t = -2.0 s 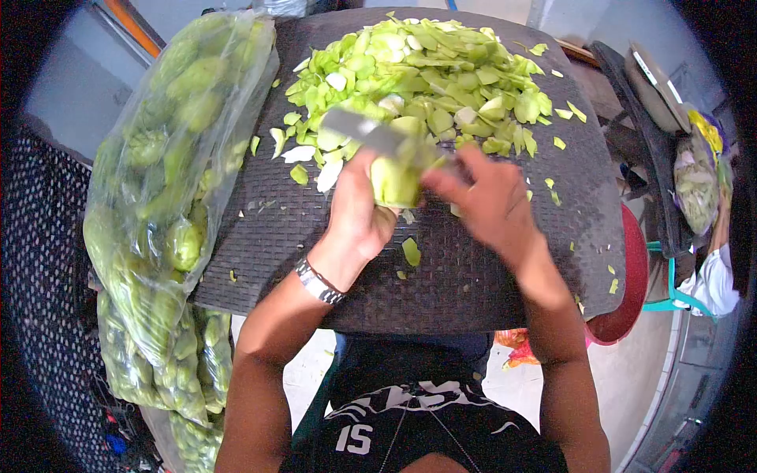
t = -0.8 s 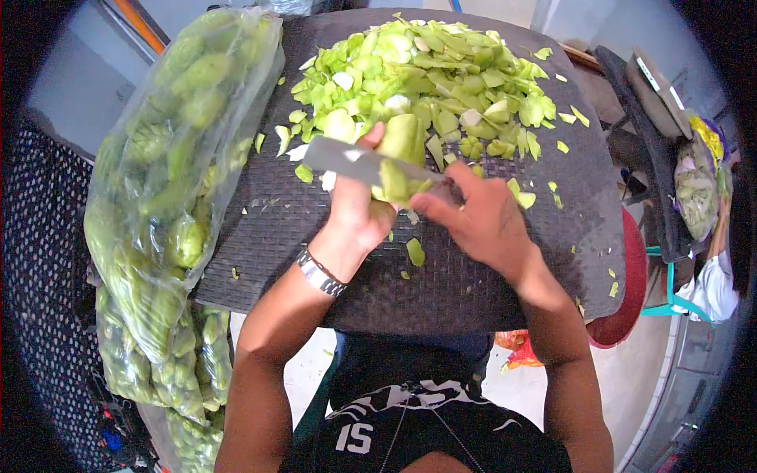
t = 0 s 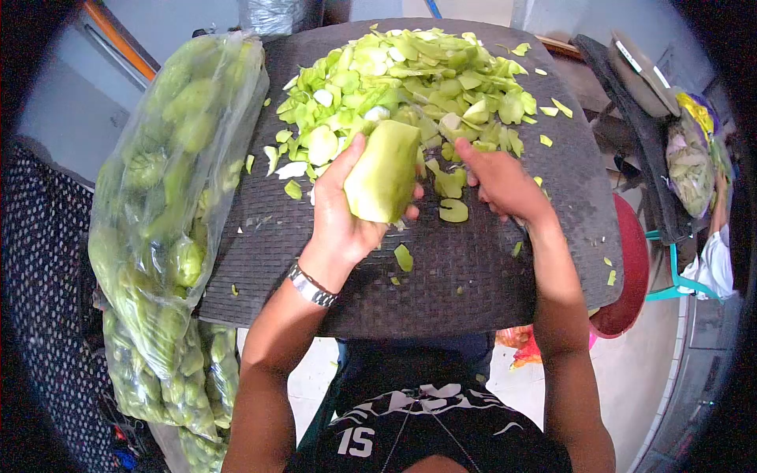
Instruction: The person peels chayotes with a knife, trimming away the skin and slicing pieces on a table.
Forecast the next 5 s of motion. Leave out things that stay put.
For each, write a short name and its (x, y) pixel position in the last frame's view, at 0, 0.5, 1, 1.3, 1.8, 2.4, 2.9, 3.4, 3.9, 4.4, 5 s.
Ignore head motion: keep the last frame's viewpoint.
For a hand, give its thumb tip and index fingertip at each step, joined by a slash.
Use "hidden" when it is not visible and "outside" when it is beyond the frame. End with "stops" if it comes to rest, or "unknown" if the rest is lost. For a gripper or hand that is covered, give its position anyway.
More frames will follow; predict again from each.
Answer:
large knife with black handle: (450, 134) (358, 200) (362, 197) (432, 115) (363, 192) (357, 196) (428, 117) (357, 208) (396, 145) (361, 202) (358, 205)
left hand: (352, 132)/(404, 138) (343, 138)/(381, 138) (354, 139)/(391, 136) (368, 141)/(405, 140) (353, 141)/(387, 135) (353, 143)/(384, 141) (345, 135)/(379, 136) (346, 145)/(383, 145) (355, 145)/(384, 142) (354, 141)/(389, 139) (353, 141)/(393, 139)
right hand: (457, 143)/(468, 178) (385, 233)/(425, 203) (391, 222)/(429, 192) (447, 147)/(463, 155) (390, 219)/(429, 193) (389, 222)/(425, 195) (442, 151)/(464, 166) (381, 235)/(418, 199) (413, 196)/(437, 170) (396, 224)/(424, 200) (391, 229)/(432, 201)

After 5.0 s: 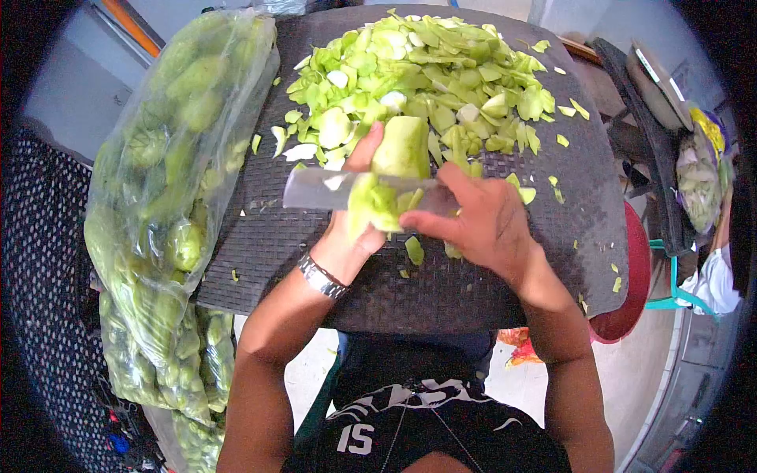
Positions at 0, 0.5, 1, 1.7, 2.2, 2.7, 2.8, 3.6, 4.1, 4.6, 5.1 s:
large knife with black handle: (373, 194) (411, 137) (373, 193) (377, 186) (468, 117) (370, 199) (375, 186) (367, 210) (395, 156) (458, 107) (366, 198)
pale green chayote: (401, 156) (399, 164) (394, 151) (398, 150) (394, 161) (394, 158) (399, 159) (393, 157) (392, 168) (404, 171) (385, 164)
left hand: (372, 126)/(413, 127) (374, 122)/(408, 128) (370, 125)/(409, 124) (373, 123)/(406, 120) (369, 118)/(402, 120) (373, 121)/(417, 123) (378, 128)/(413, 128) (356, 122)/(408, 124) (369, 121)/(397, 125) (382, 120)/(421, 129) (361, 126)/(393, 132)
right hand: (408, 222)/(450, 195) (438, 172)/(466, 180) (407, 225)/(446, 189) (408, 214)/(449, 188) (485, 134)/(499, 170) (401, 228)/(440, 193) (413, 209)/(452, 185) (398, 235)/(440, 195) (423, 192)/(456, 183) (475, 139)/(494, 153) (394, 231)/(427, 186)

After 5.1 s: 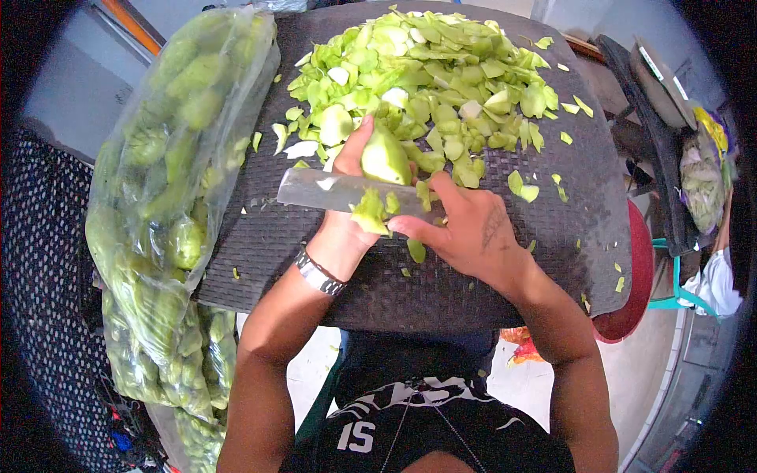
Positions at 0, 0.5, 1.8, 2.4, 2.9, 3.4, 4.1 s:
large knife with black handle: (367, 196) (385, 163) (409, 142) (471, 127) (366, 192) (430, 114) (420, 120)
pale green chayote: (386, 161) (392, 166) (409, 173) (390, 157) (393, 156) (397, 161) (401, 164)
left hand: (361, 123)/(394, 129) (374, 121)/(408, 128) (386, 139)/(417, 139) (372, 114)/(401, 116) (366, 126)/(404, 139) (377, 124)/(408, 127) (377, 125)/(413, 126)
right hand: (395, 229)/(428, 184) (422, 206)/(456, 178) (437, 182)/(476, 169) (494, 138)/(486, 203) (397, 228)/(432, 184) (450, 160)/(477, 167) (449, 168)/(477, 167)

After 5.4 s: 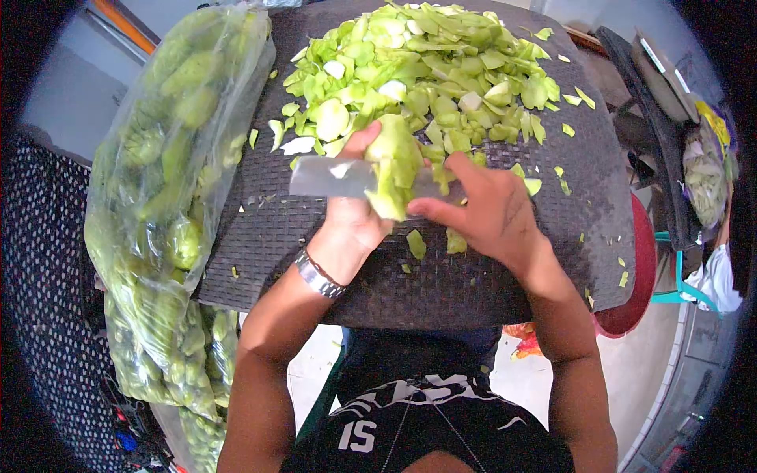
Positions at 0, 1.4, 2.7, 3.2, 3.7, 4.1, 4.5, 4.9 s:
large knife with black handle: (378, 180) (483, 88) (438, 115) (474, 103) (405, 143) (370, 195) (463, 100) (442, 107)
pale green chayote: (393, 160) (401, 157) (423, 216) (345, 132) (368, 142) (384, 142) (388, 152) (426, 183)
left hand: (367, 123)/(405, 129) (370, 109)/(420, 116) (441, 215)/(448, 131) (315, 95)/(351, 100) (339, 110)/(373, 105) (359, 110)/(396, 113) (363, 107)/(404, 119) (461, 190)/(440, 131)
right hand: (416, 212)/(446, 172) (502, 125)/(520, 131) (485, 178)/(496, 121) (493, 149)/(516, 122) (432, 187)/(466, 140) (413, 224)/(427, 141) (475, 146)/(500, 106) (481, 172)/(498, 112)

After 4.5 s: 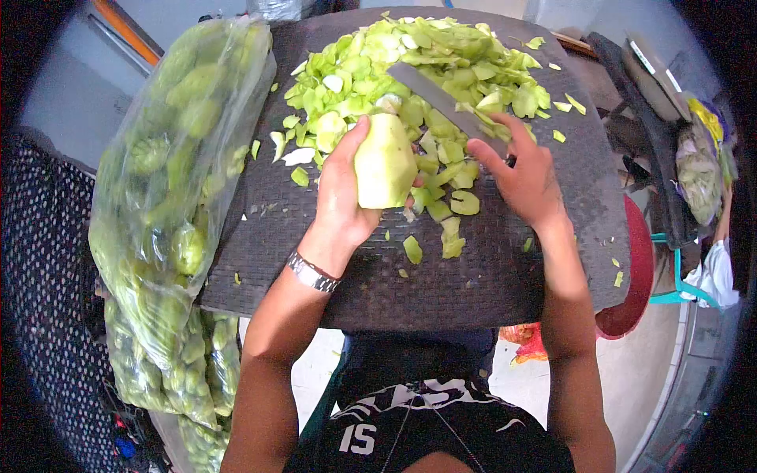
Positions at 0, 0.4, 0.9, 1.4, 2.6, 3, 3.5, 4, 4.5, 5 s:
large knife with black handle: (454, 111) (435, 119) (430, 126) (451, 136) (337, 143) (339, 143) (338, 142) (331, 150) (335, 154) (385, 187)
pale green chayote: (384, 162) (420, 190) (387, 174) (332, 139) (353, 164) (353, 164) (353, 164) (357, 164) (363, 170) (411, 211)
left hand: (361, 119)/(399, 130) (453, 195)/(432, 141) (411, 178)/(398, 100) (303, 105)/(335, 105) (319, 136)/(343, 126) (320, 139)/(343, 127) (319, 139)/(344, 126) (325, 138)/(343, 132) (330, 135)/(347, 128) (334, 183)/(274, 99)
right hand: (466, 154)/(490, 116) (473, 179)/(488, 121) (480, 179)/(488, 115) (448, 169)/(462, 158) (380, 195)/(379, 149) (381, 194)/(381, 152) (382, 195)/(382, 151) (373, 202)/(388, 147) (378, 202)/(391, 144) (434, 227)/(440, 216)

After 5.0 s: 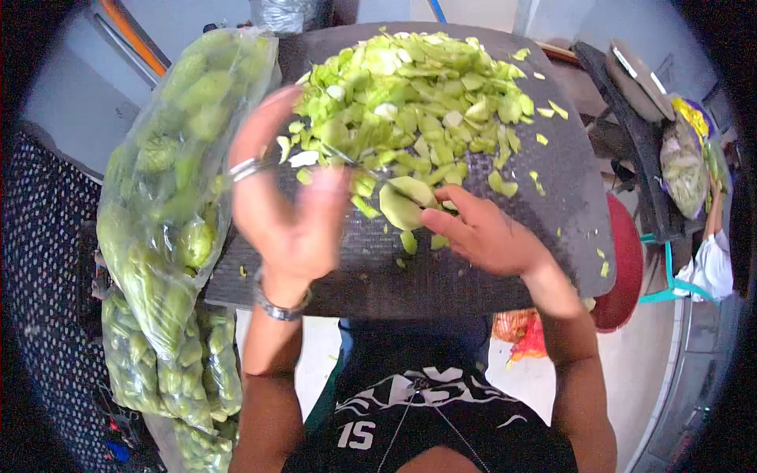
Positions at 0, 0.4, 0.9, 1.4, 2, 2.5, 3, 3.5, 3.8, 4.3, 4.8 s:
large knife with black handle: (384, 181) (400, 206) (392, 198) (405, 207) (405, 213) (445, 169) (478, 87) (395, 147) (381, 176) (443, 122) (424, 122)
pale green chayote: (407, 202) (405, 218) (398, 207) (394, 218) (379, 211) (332, 192) (397, 166) (397, 158) (393, 159) (388, 167) (344, 152)
peeled chayote half: hidden hidden hidden (406, 189) (417, 191) (459, 172) stops
left hand: (352, 160)/(307, 96) (396, 253)/(399, 189) (399, 233)/(404, 169) (409, 242)/(402, 163) (398, 214)/(368, 177) (326, 177)/(332, 168) (403, 169)/(406, 152) (393, 147)/(412, 143) (384, 157)/(405, 154) (403, 177)/(397, 150) (316, 121)/(343, 121)
right hand: (428, 213)/(432, 208) (423, 216)/(437, 224) (411, 205)/(443, 209) (418, 226)/(444, 215) (428, 246)/(433, 245) (453, 225)/(450, 221) (472, 128)/(459, 122) (435, 195)/(440, 123) (428, 202)/(427, 133) (454, 147)/(453, 141) (425, 168)/(409, 161)

